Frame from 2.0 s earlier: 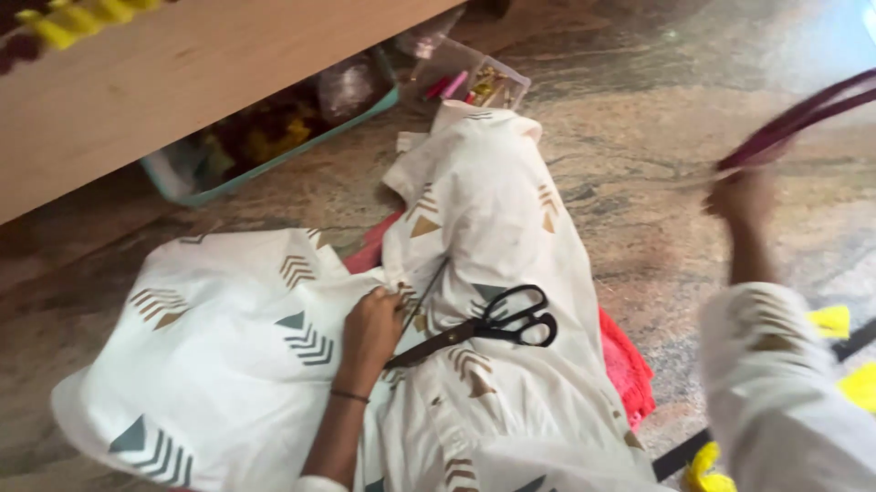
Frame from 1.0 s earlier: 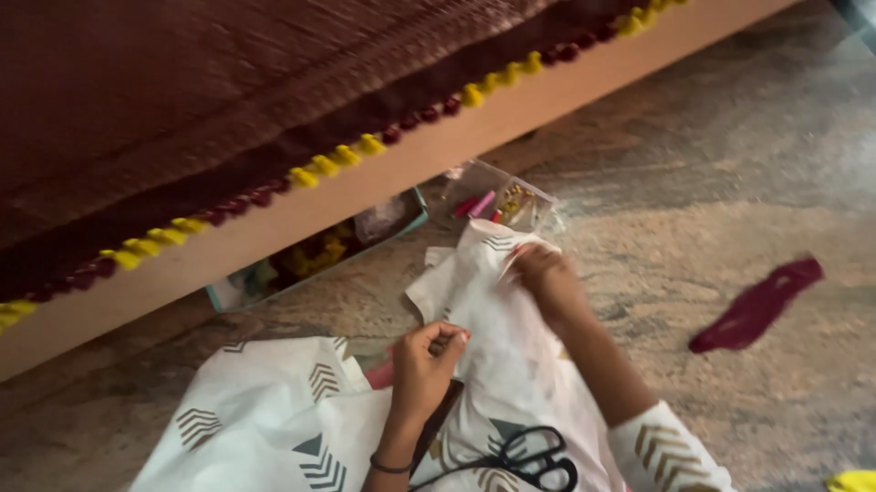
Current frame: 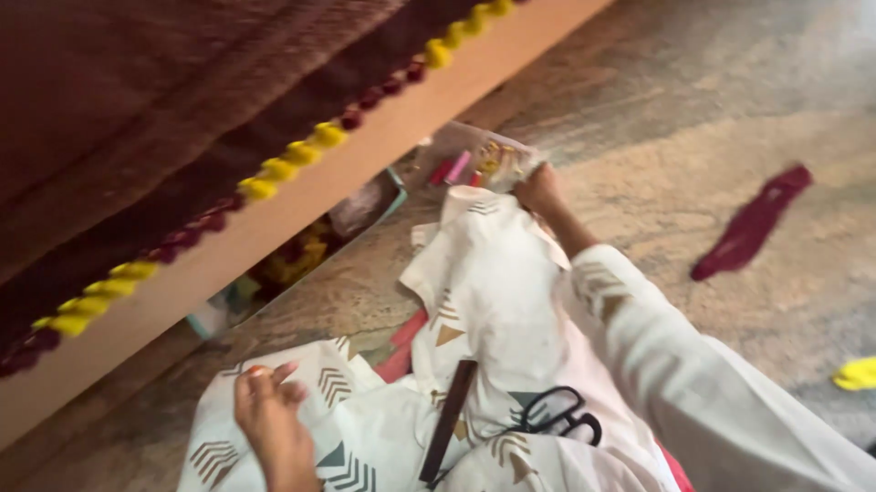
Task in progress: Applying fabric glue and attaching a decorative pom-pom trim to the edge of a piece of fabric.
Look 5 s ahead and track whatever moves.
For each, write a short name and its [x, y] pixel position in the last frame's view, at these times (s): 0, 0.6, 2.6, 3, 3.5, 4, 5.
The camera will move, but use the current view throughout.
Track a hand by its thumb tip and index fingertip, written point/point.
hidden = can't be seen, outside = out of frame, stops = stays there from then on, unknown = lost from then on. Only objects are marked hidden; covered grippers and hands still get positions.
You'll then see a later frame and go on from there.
purple and yellow fabric glue bottle: hidden hidden outside outside [369, 483] outside [369, 468]
small yellow-green bottle cap: hidden hidden hidden hidden [322, 485] outside [340, 400]
left hand: [258, 372]/[269, 371] [68, 411]/[93, 400] outside outside outside/[339, 470] outside/[275, 470] [340, 385]/[340, 392]
right hand: [519, 184]/[533, 175] [396, 270]/[402, 265] [405, 353]/[382, 344] [325, 446]/[318, 411] [390, 460]/[389, 476] outside/[338, 490] [402, 486]/[386, 472]

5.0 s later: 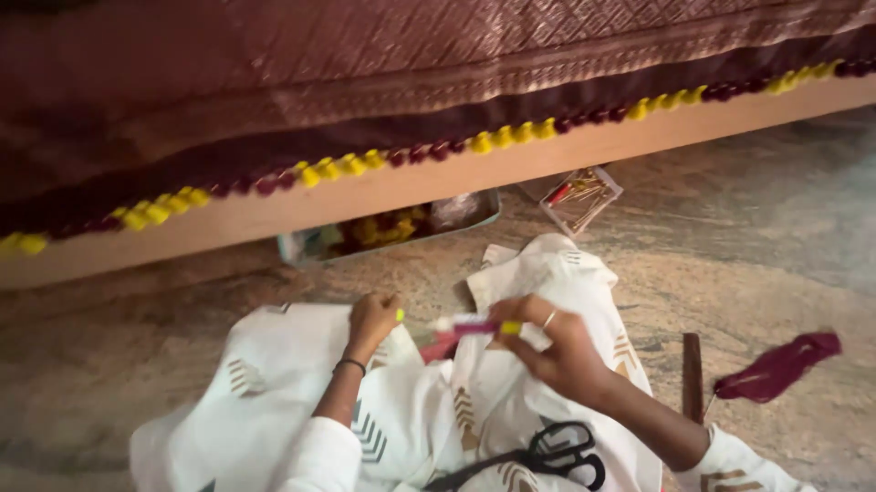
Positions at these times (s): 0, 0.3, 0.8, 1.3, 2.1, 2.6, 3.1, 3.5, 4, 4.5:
purple and yellow fabric glue bottle: [478, 327] [524, 275] [500, 269] [430, 294] [442, 272] [399, 235] [391, 224] [380, 229] [429, 217] [431, 217]
small yellow-green bottle cap: [398, 314] [397, 295] [392, 303] [385, 315] stops
left hand: [403, 301]/[398, 310] [404, 294]/[397, 283] [443, 277]/[446, 256] [353, 316]/[363, 322] [267, 217]/[274, 205] [281, 220]/[291, 213] [284, 224]/[281, 213] [241, 228]/[253, 220] [312, 219]/[318, 208] [173, 251]/[200, 237]
right hand: [500, 350]/[494, 332] [545, 289]/[543, 270] [522, 282]/[521, 262] [457, 301]/[448, 271] [433, 286]/[439, 256] [366, 225]/[371, 207] [364, 205]/[360, 205] [339, 228]/[349, 218] [426, 177]/[411, 194] [433, 182]/[420, 198]

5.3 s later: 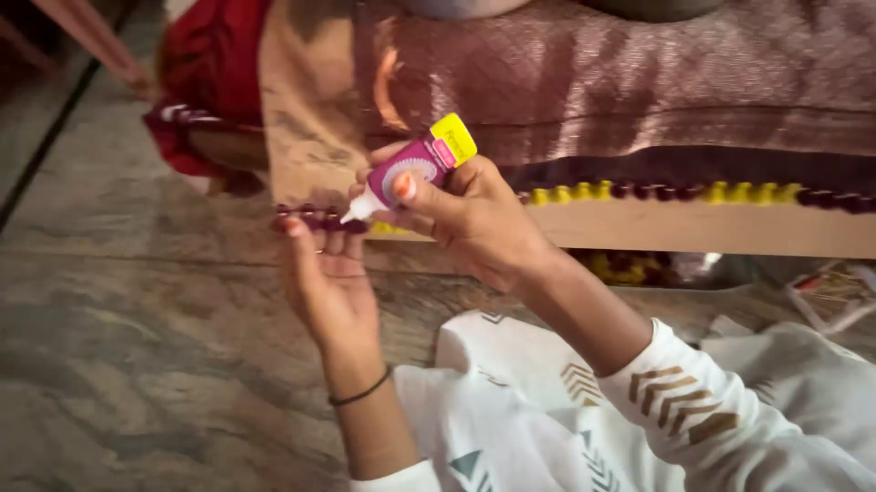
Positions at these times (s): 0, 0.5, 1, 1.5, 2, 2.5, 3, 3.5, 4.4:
purple and yellow fabric glue bottle: [412, 167] [353, 151] [355, 158] [518, 254] [513, 289] [504, 291] [522, 291] [539, 291] [551, 315]
maroon patterned fabric with pom-pom trim: [575, 102] [560, 102] [561, 100] [559, 118] stops
left hand: [282, 227]/[294, 201] [299, 224]/[313, 202] [305, 228]/[315, 201] [394, 291]/[386, 251] [465, 336]/[457, 317] [448, 353]/[449, 361] [457, 347]/[454, 347] [449, 349]/[447, 348] [439, 347]/[437, 346]
right hand: [403, 183]/[381, 161] [338, 173]/[329, 173] [334, 177]/[326, 175] [493, 281]/[501, 245] [523, 284]/[511, 265] [504, 296]/[510, 282] [521, 320]/[513, 301] [531, 296]/[532, 279] [552, 321]/[556, 322]

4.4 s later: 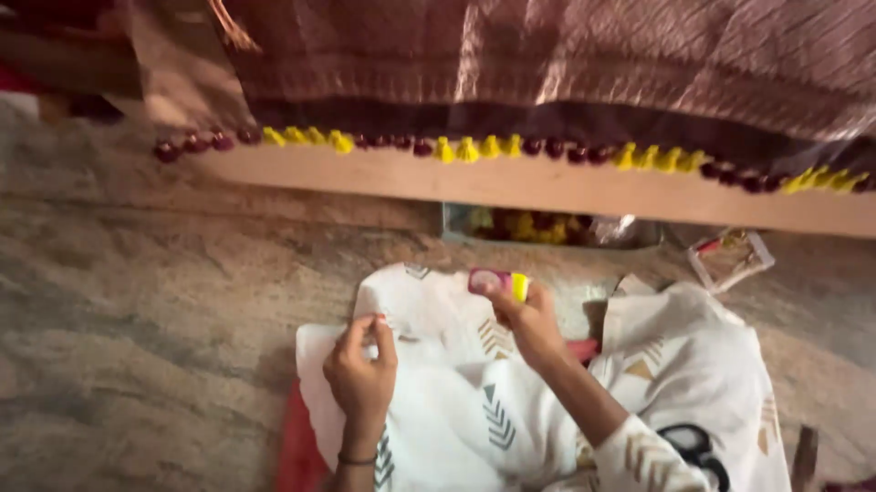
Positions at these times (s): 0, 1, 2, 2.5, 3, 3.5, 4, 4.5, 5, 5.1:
purple and yellow fabric glue bottle: [495, 284] [505, 276] [306, 141] [289, 133] [300, 133] [305, 137] [339, 124] [325, 135] [324, 137] [328, 142]
maroon patterned fabric with pom-pom trim: [520, 79] [520, 79] [521, 67] [511, 63] [512, 67] [508, 66] [515, 69] stops
left hand: [380, 321]/[379, 320] [440, 297]/[440, 297] [237, 197]/[221, 167] [230, 193]/[232, 175] [238, 193]/[238, 174] [243, 194]/[245, 176] [237, 198]/[236, 192] stops
right hand: [496, 291]/[500, 292] [529, 271]/[492, 265] [281, 165]/[268, 148] [260, 164]/[253, 148] [274, 165]/[264, 147] [276, 169]/[267, 146] [309, 151]/[306, 135] [295, 162]/[290, 147] [294, 166]/[293, 153] [299, 171]/[300, 161]

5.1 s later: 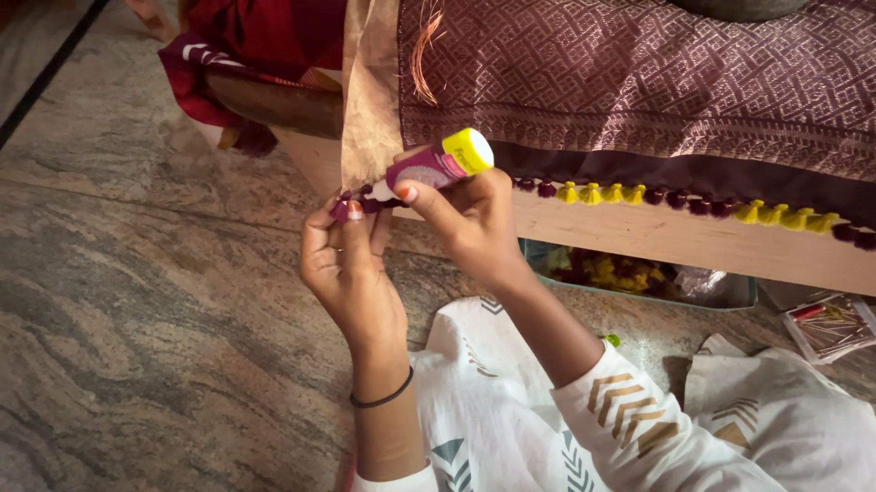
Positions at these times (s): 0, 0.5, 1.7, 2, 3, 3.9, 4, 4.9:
purple and yellow fabric glue bottle: [435, 164] [459, 159] [471, 174] [460, 177] [472, 183] [482, 192] [478, 194] [533, 188]
maroon patterned fabric with pom-pom trim: [623, 109] [626, 106] [630, 121] [626, 117] [619, 115] [626, 121] [628, 123] [640, 120]
left hand: [349, 208]/[350, 202] [350, 209]/[350, 202] [368, 222]/[379, 200] [379, 222]/[387, 202] [356, 219]/[365, 196] [351, 218]/[361, 197] [352, 218]/[358, 192] [427, 227]/[421, 200]
right hand: [407, 189]/[406, 179] [435, 178]/[431, 173] [445, 191]/[439, 191] [431, 194]/[428, 186] [443, 201]/[444, 193] [453, 205]/[454, 195] [451, 207]/[453, 192] [502, 199]/[502, 193]

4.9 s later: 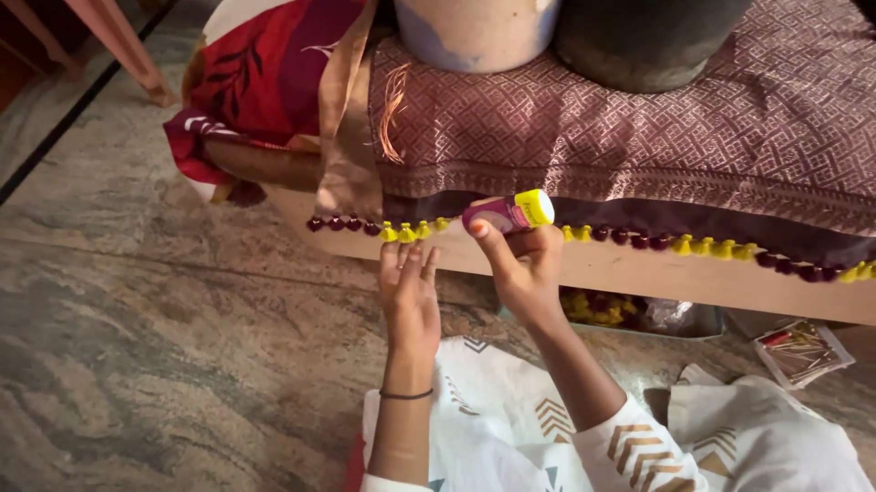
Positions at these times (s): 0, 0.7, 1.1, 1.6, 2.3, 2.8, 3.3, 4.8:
purple and yellow fabric glue bottle: [504, 215] [489, 211] [490, 211] [484, 233] [521, 217] [487, 223] [492, 224] [573, 206]
left hand: [408, 254]/[403, 229] [406, 250]/[407, 234] [412, 250]/[417, 233] [413, 262]/[416, 247] [413, 257]/[407, 236] [428, 258]/[401, 231] [427, 257]/[398, 230] [396, 248]/[433, 217]
right hand: [476, 226]/[477, 220] [459, 222]/[462, 214] [461, 224]/[462, 215] [456, 245]/[459, 228] [491, 230]/[488, 219] [460, 240]/[462, 227] [463, 240]/[467, 223] [556, 216]/[548, 214]

